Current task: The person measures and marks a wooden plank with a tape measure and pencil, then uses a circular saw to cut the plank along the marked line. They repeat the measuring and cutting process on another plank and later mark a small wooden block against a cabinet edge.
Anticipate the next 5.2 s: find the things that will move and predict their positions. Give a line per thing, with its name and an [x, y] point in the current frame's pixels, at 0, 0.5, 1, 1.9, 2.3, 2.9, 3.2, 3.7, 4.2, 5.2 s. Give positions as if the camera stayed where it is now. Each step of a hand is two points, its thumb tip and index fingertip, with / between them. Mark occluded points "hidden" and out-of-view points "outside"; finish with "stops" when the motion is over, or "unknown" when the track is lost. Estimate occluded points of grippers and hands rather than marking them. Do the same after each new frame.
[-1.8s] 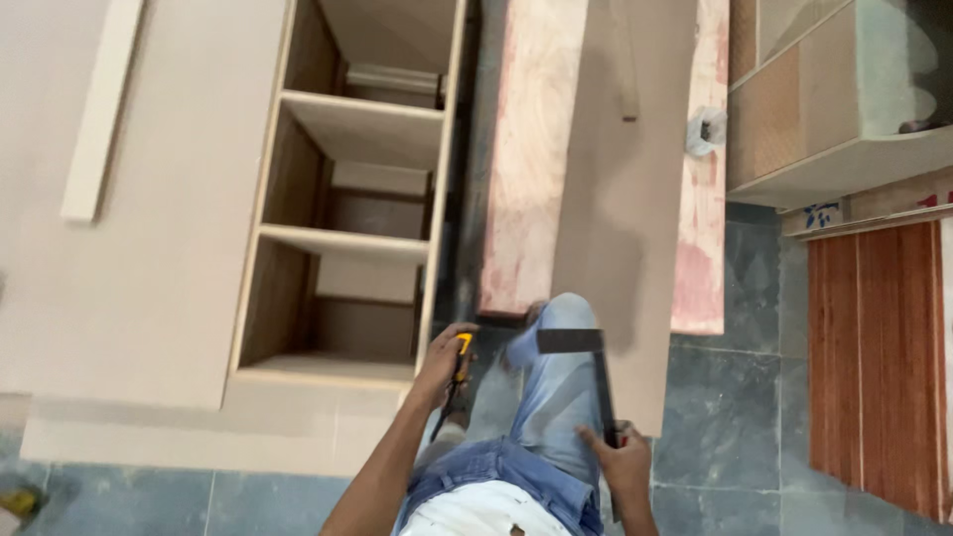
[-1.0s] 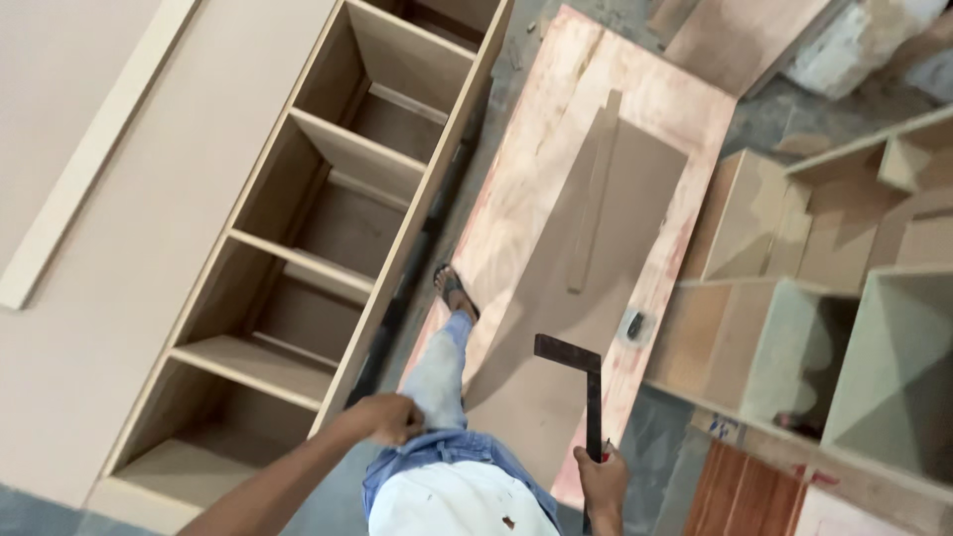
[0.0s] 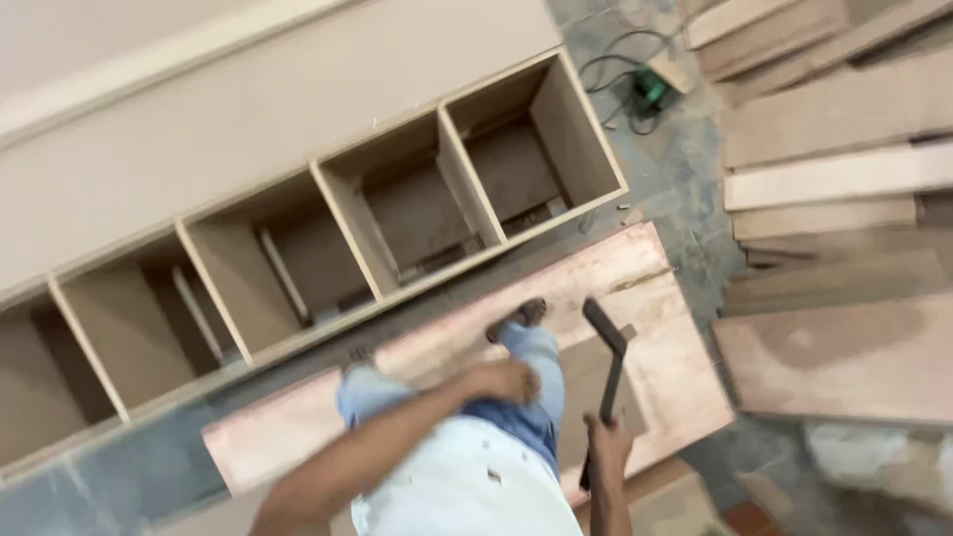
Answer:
yellow and black tape measure: hidden [313, 263] [339, 181] [371, 66] [424, 24] outside outside outside outside outside
black metal try square: [616, 360] [677, 183] [596, 130] [481, 13] [464, 21] [471, 31] stops
red pencil: hidden hidden [627, 180] [520, 23] [518, 25] [564, 49] [644, 77] [580, 81] [584, 71] [582, 73]
left hand: [537, 387]/[539, 385] [284, 243]/[297, 238] [320, 162]/[330, 168] [371, 58]/[367, 67] [431, 18]/[425, 31] outside outside outside outside outside
right hand: [586, 412]/[590, 420] [674, 246]/[684, 250] [608, 190]/[620, 190] [522, 35]/[528, 20] [498, 40]/[504, 20] [558, 49]/[557, 56] [637, 68]/[635, 72] [575, 81]/[583, 77] [579, 71]/[590, 66] [578, 73]/[588, 70]

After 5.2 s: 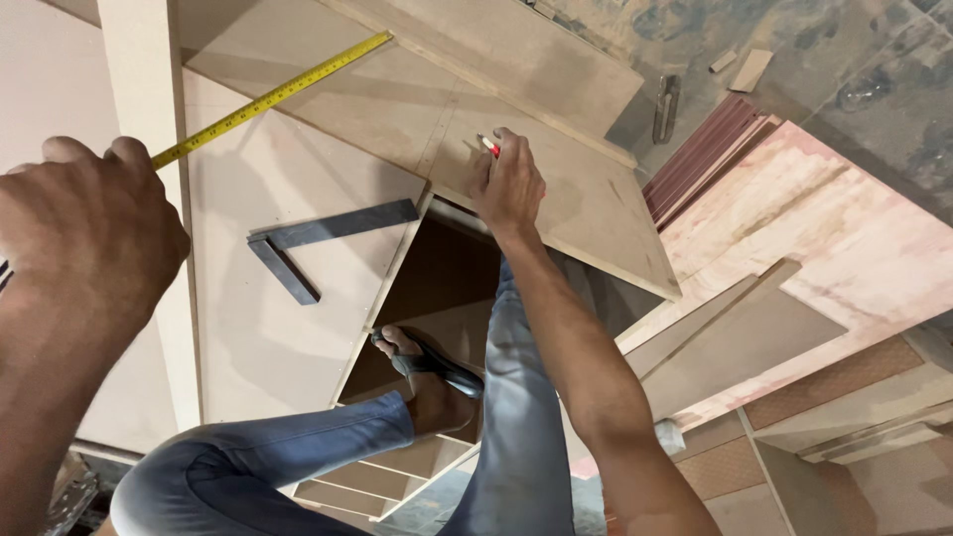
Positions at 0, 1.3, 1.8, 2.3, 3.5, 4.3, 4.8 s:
yellow and black tape measure: [149, 167] [50, 195] [48, 201] [71, 232] [136, 213] [156, 217] [157, 236]
red pencil: [491, 147] [493, 152] [493, 154] [493, 158] [419, 142] [262, 171] [94, 71]
left hand: [137, 207]/[95, 198] [96, 236]/[65, 235] [90, 222]/[68, 210] [88, 230]/[78, 220] [140, 212]/[130, 195] [161, 214]/[140, 201] [165, 232]/[141, 218]
right hand: [486, 153]/[500, 129] [483, 155]/[498, 134] [481, 154]/[496, 133] [487, 157]/[497, 135] [407, 134]/[406, 121] [224, 139]/[226, 127] [176, 119]/[83, 84]

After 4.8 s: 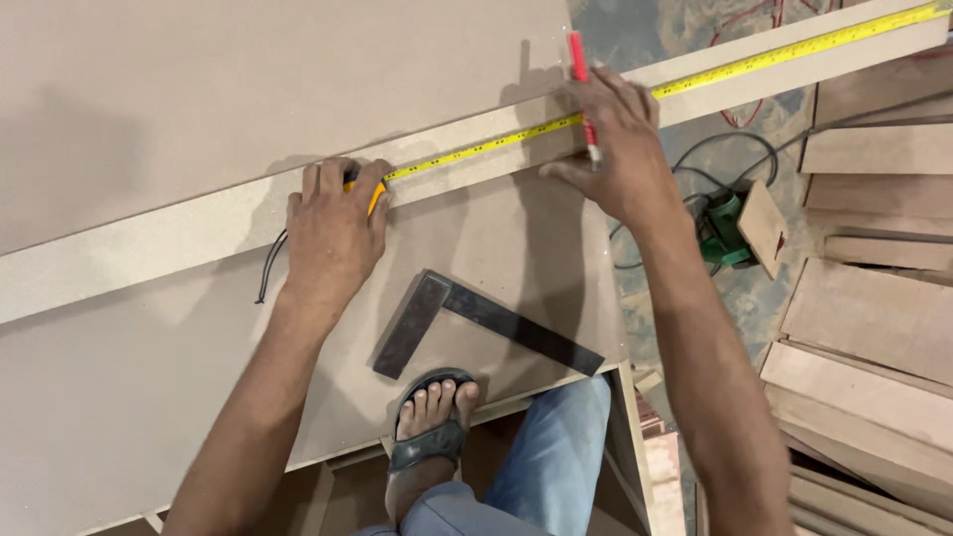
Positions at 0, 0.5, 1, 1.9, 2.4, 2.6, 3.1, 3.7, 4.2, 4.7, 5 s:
yellow and black tape measure: [369, 194] [250, 236] [246, 235] [246, 229] [247, 231] [246, 232] [246, 233] [246, 231] [243, 229] [279, 295] [244, 345]
red pencil: [584, 92] [457, 141] [499, 133] [471, 182] [472, 184] [472, 184] [475, 184] [472, 184] [481, 179] [471, 283] [337, 287]
left hand: [386, 200]/[382, 167] [273, 237]/[270, 208] [265, 239]/[257, 211] [282, 243]/[273, 215] [279, 240]/[274, 214] [280, 241]/[274, 215] [282, 242]/[274, 215] [281, 243]/[273, 213] [278, 238]/[271, 210] [295, 295]/[263, 246] [267, 345]/[239, 322]
right hand: [558, 164]/[569, 87] [450, 220]/[462, 131] [511, 142]/[503, 129] [449, 180]/[447, 167] [453, 178]/[445, 162] [451, 179]/[445, 163] [452, 178]/[445, 164] [454, 180]/[447, 167] [465, 173]/[456, 166] [437, 277]/[432, 265] [326, 310]/[345, 308]

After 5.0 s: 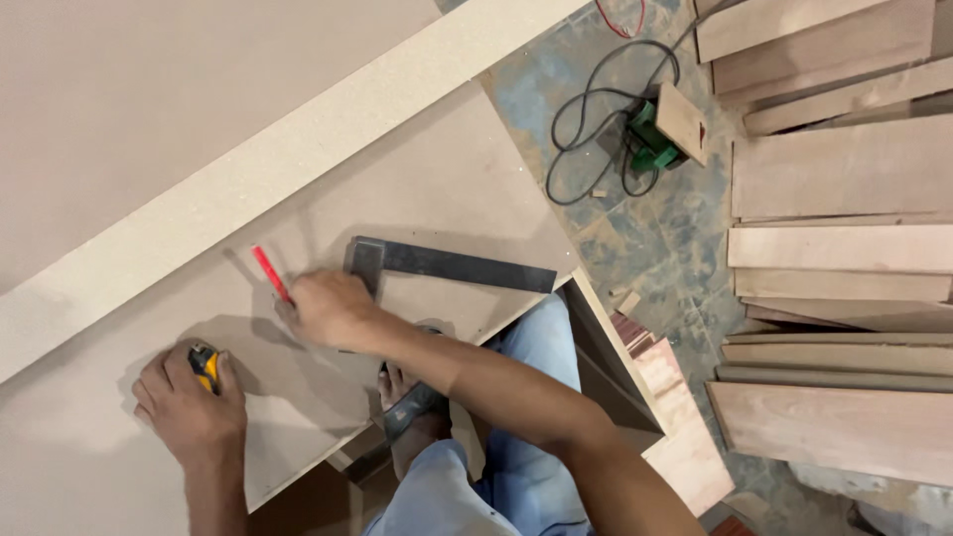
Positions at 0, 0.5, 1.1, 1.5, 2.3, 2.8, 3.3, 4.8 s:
yellow and black tape measure: [205, 368] [193, 406] stops
black metal try square: [410, 259] [388, 265] [381, 164] [442, 40] outside [437, 8] [436, 40] [436, 40]
red pencil: [272, 277] [257, 319] stops
long pale wooden plank: [283, 161] [283, 161] [283, 161] [254, 167] [275, 118] [366, 74] stops
left hand: [229, 361]/[191, 347] [375, 330]/[332, 315] [325, 215]/[279, 169] [287, 200]/[232, 139] [406, 94]/outside [386, 94]/outside outside [905, 52]/[848, 88]
right hand: [275, 308]/[296, 303] [434, 258]/[443, 226] [449, 246]/[468, 222] [468, 148]/[485, 143] [474, 102]/[492, 92] [513, 151]/[537, 126] [757, 324]/[748, 317] outside

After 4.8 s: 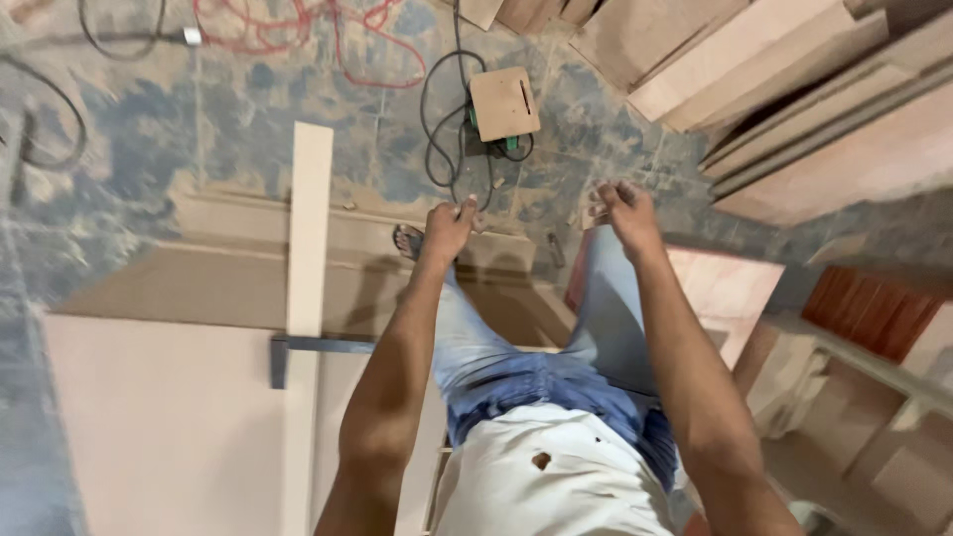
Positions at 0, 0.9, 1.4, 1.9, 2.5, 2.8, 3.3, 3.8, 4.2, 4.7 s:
green circular saw with wooden base: [502, 109] [503, 106] [523, 124] [543, 194] [460, 254] [461, 270] [433, 329] [443, 323] [458, 309] [459, 311]
left hand: [475, 199]/[472, 223] [525, 138]/[504, 136] [534, 129]/[524, 134] [526, 240]/[520, 234] [452, 291]/[437, 286] [452, 323]/[444, 314] [439, 364]/[425, 360] [442, 352]/[428, 351] [463, 339]/[461, 332] [466, 345]/[459, 337]
right hand: [603, 185]/[597, 190] [559, 154]/[553, 150] [594, 124]/[590, 118] [559, 159]/[535, 158] [461, 211]/[441, 216] [474, 224]/[455, 223] [431, 289]/[426, 295] [429, 308]/[421, 302] [441, 312]/[413, 304] [440, 310]/[424, 301]

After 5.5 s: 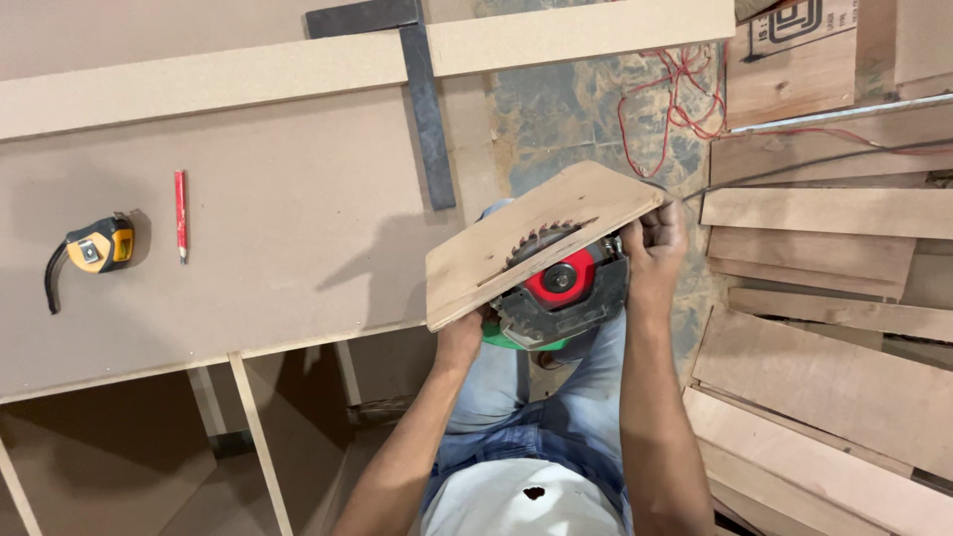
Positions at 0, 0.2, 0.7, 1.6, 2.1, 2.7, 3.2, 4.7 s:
green circular saw with wooden base: [546, 265] [546, 266] [547, 264] [525, 263] [521, 256] [504, 238] [507, 234] [499, 244]
left hand: [480, 300]/[488, 293] [482, 295]/[489, 296] [483, 294]/[488, 284] [464, 291]/[458, 268] [469, 279]/[462, 257] [455, 270]/[450, 250] [478, 250]/[503, 208] [528, 246]/[568, 204]
right hand: [628, 212]/[638, 193] [633, 213]/[632, 195] [638, 237]/[627, 206] [617, 280]/[600, 222] [560, 274]/[594, 216] [553, 248]/[574, 199] [527, 233]/[549, 182] [512, 241]/[535, 177]

